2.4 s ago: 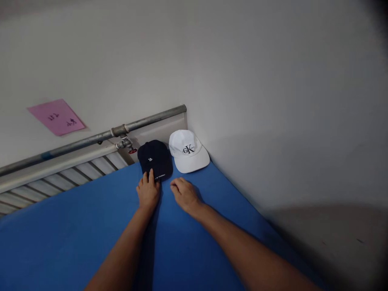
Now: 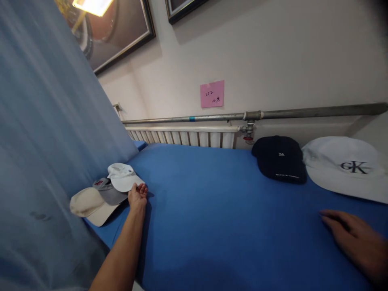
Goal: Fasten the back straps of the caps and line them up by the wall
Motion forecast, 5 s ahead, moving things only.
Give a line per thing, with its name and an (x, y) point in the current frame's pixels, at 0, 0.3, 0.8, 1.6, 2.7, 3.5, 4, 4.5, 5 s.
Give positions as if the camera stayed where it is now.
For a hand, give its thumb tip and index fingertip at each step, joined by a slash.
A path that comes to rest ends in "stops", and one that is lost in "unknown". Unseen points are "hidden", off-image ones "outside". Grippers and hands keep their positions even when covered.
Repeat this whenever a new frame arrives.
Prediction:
white cap with brass buckle: (124, 177) (168, 156) (245, 211) (231, 215) (223, 208) stops
left hand: (136, 180)/(140, 181) (171, 184)/(171, 187) (203, 187)/(203, 183) (252, 256)/(252, 251) (239, 230)/(235, 234) (231, 221)/(231, 222) (229, 222)/(230, 220) stops
right hand: (322, 216)/(319, 215) (325, 218)/(320, 217) (326, 223)/(317, 214) (273, 229)/(271, 234) (247, 232)/(247, 232) (250, 229)/(248, 232) (246, 233)/(244, 238) (247, 232)/(246, 237) (244, 235)/(245, 239)

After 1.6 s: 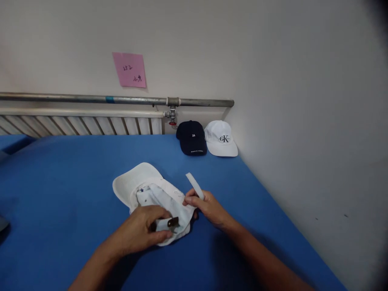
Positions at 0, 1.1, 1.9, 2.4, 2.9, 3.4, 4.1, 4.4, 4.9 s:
white cap with brass buckle: (155, 200) (149, 196) (146, 198) (147, 199) stops
left hand: (171, 231)/(172, 225) (161, 213)/(159, 217) (152, 209)/(154, 209) (150, 211)/(152, 208) (150, 212)/(152, 210) (151, 212)/(153, 210) (155, 211)/(154, 211) (156, 211)/(156, 212) (158, 213)/(156, 213)
right hand: (185, 198)/(184, 203) (168, 210)/(168, 210) (169, 207)/(168, 210) (165, 214)/(164, 218) (165, 212)/(167, 216) (164, 216)/(166, 219) (165, 216)/(170, 217) (166, 218)/(167, 221) (162, 221)/(162, 222)

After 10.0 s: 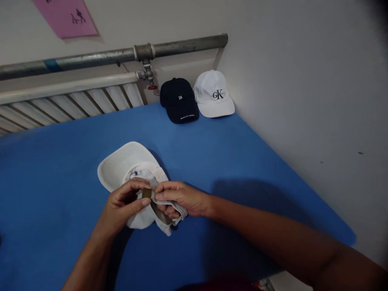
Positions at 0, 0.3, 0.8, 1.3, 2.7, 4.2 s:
left hand: (149, 199)/(149, 189) (149, 199)/(145, 188) (149, 199)/(147, 188) (149, 201)/(145, 190) (147, 204)/(146, 192) (147, 198)/(146, 199)
right hand: (154, 197)/(157, 197) (154, 195)/(158, 195) (155, 196)/(158, 196) (155, 196)/(157, 196) (155, 194)/(159, 197) (156, 206)/(156, 205)

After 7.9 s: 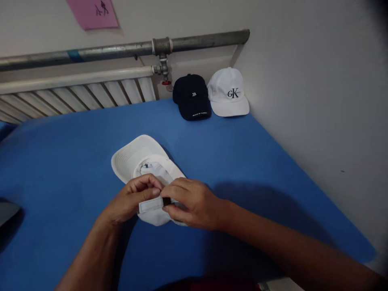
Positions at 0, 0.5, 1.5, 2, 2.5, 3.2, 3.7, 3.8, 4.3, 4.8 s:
white cap with brass buckle: (150, 177) (149, 180) (147, 180) (146, 181) stops
left hand: (160, 189)/(159, 192) (150, 202)/(152, 197) (159, 202)/(157, 203) (158, 201)/(159, 204) (152, 207)/(163, 192) (149, 210)/(160, 203) (150, 205)/(160, 197) (150, 200)/(159, 191) (153, 194)/(157, 179) (159, 195)/(160, 179)
right hand: (166, 205)/(160, 200) (173, 197)/(166, 194) (163, 214)/(165, 207) (160, 208)/(173, 207) (167, 199)/(157, 199) (167, 206)/(163, 212) (167, 207)/(164, 212) (167, 206)/(164, 212) (163, 210)/(158, 208) (166, 201)/(164, 205)

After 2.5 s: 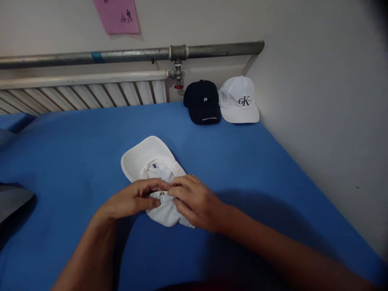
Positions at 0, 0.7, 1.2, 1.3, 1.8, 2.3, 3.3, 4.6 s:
left hand: (162, 204)/(173, 191) (157, 207)/(169, 202) (159, 202)/(169, 195) (159, 197)/(168, 189) (164, 192)/(168, 178) (169, 193)/(170, 178) (172, 193)/(172, 177) (172, 190)/(170, 178)
right hand: (176, 198)/(167, 197) (176, 205)/(172, 210) (176, 205)/(174, 210) (177, 205)/(174, 210) (173, 208)/(168, 206) (176, 199)/(174, 203) (177, 200)/(176, 203) (175, 202)/(173, 193)

